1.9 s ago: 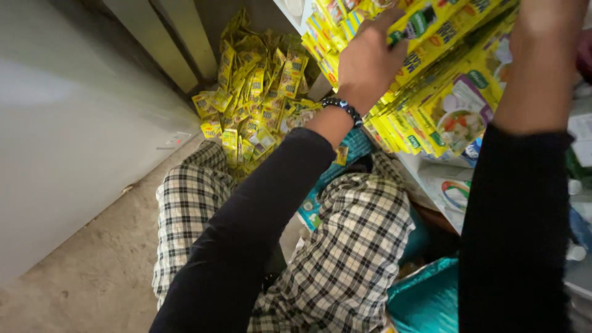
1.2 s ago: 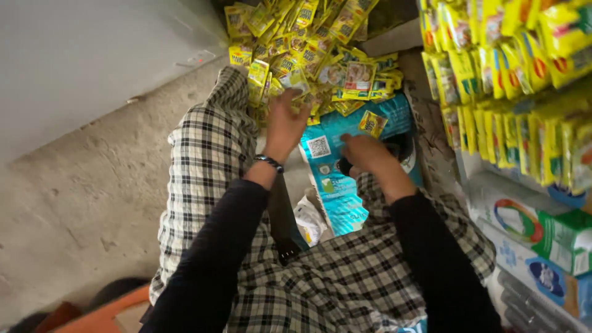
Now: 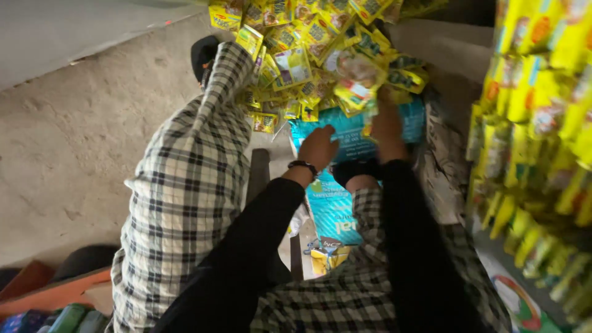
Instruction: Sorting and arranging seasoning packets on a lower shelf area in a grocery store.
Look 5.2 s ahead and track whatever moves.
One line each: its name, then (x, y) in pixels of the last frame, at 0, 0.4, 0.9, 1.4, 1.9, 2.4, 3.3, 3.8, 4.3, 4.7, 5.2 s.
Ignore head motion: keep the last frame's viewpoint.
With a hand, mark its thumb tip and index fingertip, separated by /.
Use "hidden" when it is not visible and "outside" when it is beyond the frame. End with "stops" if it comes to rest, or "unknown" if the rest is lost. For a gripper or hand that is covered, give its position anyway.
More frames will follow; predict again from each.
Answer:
yellow Knorr seasoning sachet strip: (368, 100) (346, 139) (324, 301) outside outside outside outside outside outside (424, 331) outside
left hand: (337, 142)/(332, 132) (329, 161)/(327, 139) (325, 244)/(313, 219) outside/(356, 311) (352, 283)/(368, 242) unknown
right hand: (377, 112)/(377, 97) (330, 142)/(340, 146) (316, 305)/(336, 292) outside outside outside/(439, 309) outside outside/(424, 330) outside outside/(451, 296) outside

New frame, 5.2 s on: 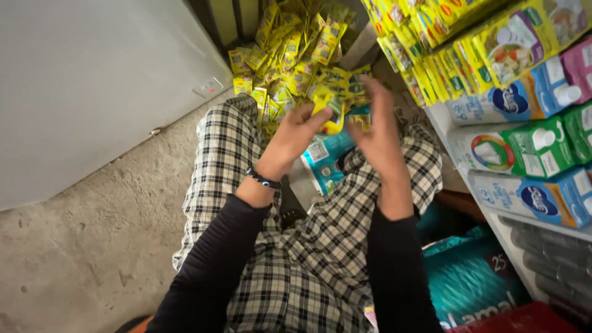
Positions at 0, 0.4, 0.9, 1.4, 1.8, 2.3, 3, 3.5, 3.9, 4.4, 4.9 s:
yellow Knorr seasoning sachet strip: (328, 111) (331, 132) (340, 126) (333, 127) (333, 125) (353, 132) (363, 128) (287, 132) (291, 133) (326, 166) (333, 171)
left hand: (331, 113)/(332, 123) (328, 139)/(325, 129) (331, 136)/(325, 103) (324, 118)/(320, 100) (337, 125)/(330, 99) (341, 177)/(340, 159) (333, 174)/(332, 184) (291, 114)/(300, 118) (300, 118)/(309, 123) (323, 193)/(311, 164) (303, 208)/(289, 177)
right hand: (352, 114)/(359, 84) (332, 133)/(328, 105) (346, 127)/(339, 102) (342, 129)/(333, 110) (351, 116)/(348, 110) (372, 103)/(372, 99) (427, 86)/(430, 74) (316, 152)/(314, 140) (319, 152)/(305, 151) (359, 138)/(325, 131) (374, 139)/(355, 129)

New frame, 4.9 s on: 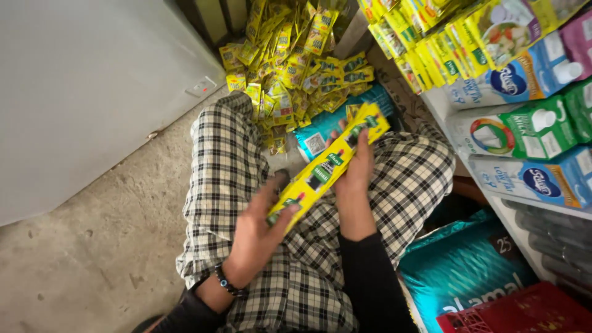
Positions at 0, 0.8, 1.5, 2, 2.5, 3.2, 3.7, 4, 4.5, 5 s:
yellow Knorr seasoning sachet strip: (327, 166) (470, 1) outside hidden hidden hidden outside stops
yellow Knorr seasoning sachet strip: (344, 73) (344, 73) (344, 73) (344, 73) (334, 78) (324, 103) (312, 129) (323, 114) (350, 94) (336, 116)
left hand: (297, 209)/(280, 178) (392, 76)/(376, 67) outside (299, 98)/(295, 96) (302, 100)/(302, 100) (299, 112)/(299, 112) (294, 134)/(294, 115) (309, 122)/(305, 94) (332, 126)/(330, 90) (283, 70)/(280, 35)
right hand: (368, 130)/(348, 121) outside outside (326, 121)/(319, 113) (336, 83)/(337, 74) (328, 113)/(326, 100) (303, 124)/(308, 117) (327, 108)/(331, 105) (371, 89)/(374, 84) (420, 136)/(402, 124)

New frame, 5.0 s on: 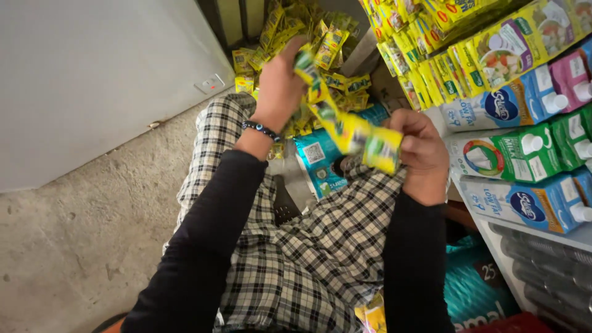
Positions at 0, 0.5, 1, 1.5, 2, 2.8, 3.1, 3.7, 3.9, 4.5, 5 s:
yellow Knorr seasoning sachet strip: (340, 120) (359, 90) (369, 137) (392, 122) (378, 108) (355, 75) (347, 72) (440, 52) (414, 70) (344, 116) (338, 100)
left hand: (301, 72)/(303, 42) (347, 172)/(377, 157) (353, 146)/(362, 124) (359, 129)/(361, 113) (329, 87)/(324, 62) (274, 19)/(270, 17) (310, 24)/(309, 19) unknown
right hand: (412, 139)/(398, 129) (412, 85)/(382, 75) (394, 126)/(378, 126) (425, 129)/(410, 121) (418, 140)/(398, 136) (409, 115)/(394, 107) (363, 118)/(361, 107) (353, 113)/(360, 87) (346, 121)/(347, 92) (350, 103)/(344, 93) (350, 97)/(341, 85)

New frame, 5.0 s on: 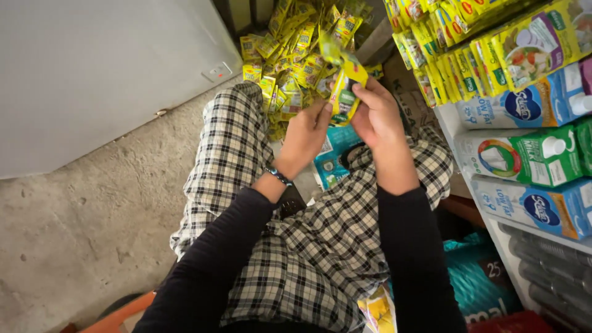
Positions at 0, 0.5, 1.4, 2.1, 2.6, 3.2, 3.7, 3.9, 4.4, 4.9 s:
yellow Knorr seasoning sachet strip: (344, 88) (325, 116) (326, 127) (331, 111) (323, 100) (337, 86) (351, 136) (342, 117) (354, 107) (312, 87)
left hand: (332, 109)/(327, 113) (323, 101)/(323, 111) (318, 110)/(311, 95) (336, 132)/(328, 108) outside/(326, 7) (357, 66)/(358, 30) (332, 214)/(345, 213) (344, 211)/(363, 179) (357, 131)/(354, 71) (322, 90)/(318, 63)
right hand: (356, 86)/(347, 73) (335, 121)/(336, 75) (337, 123)/(323, 100) (344, 108)/(337, 79) (335, 148)/(313, 114) (321, 131)/(317, 115) (363, 92)/(361, 79) (366, 102)/(359, 87) (364, 105)/(353, 82) (335, 108)/(341, 69)

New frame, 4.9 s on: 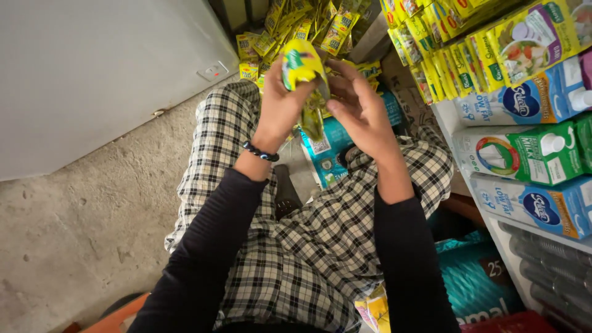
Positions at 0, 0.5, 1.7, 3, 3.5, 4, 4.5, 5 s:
yellow Knorr seasoning sachet strip: (306, 81) (337, 54) (488, 3) outside outside hidden hidden hidden
yellow seasoning sachet strip: hidden hidden (360, 64) (360, 64) (360, 64) (360, 64) (340, 79) (342, 81)
left hand: (317, 84)/(313, 56) (353, 48)/outside (402, 80)/(392, 58) outside (344, 24)/(333, 4) (314, 96)/(306, 86) (312, 91)/(307, 87) (313, 108)/(308, 104)
right hand: (330, 103)/(336, 62) (314, 100)/(331, 68) outside outside outside (339, 97)/(336, 91) (341, 84)/(344, 69) (325, 101)/(326, 96)

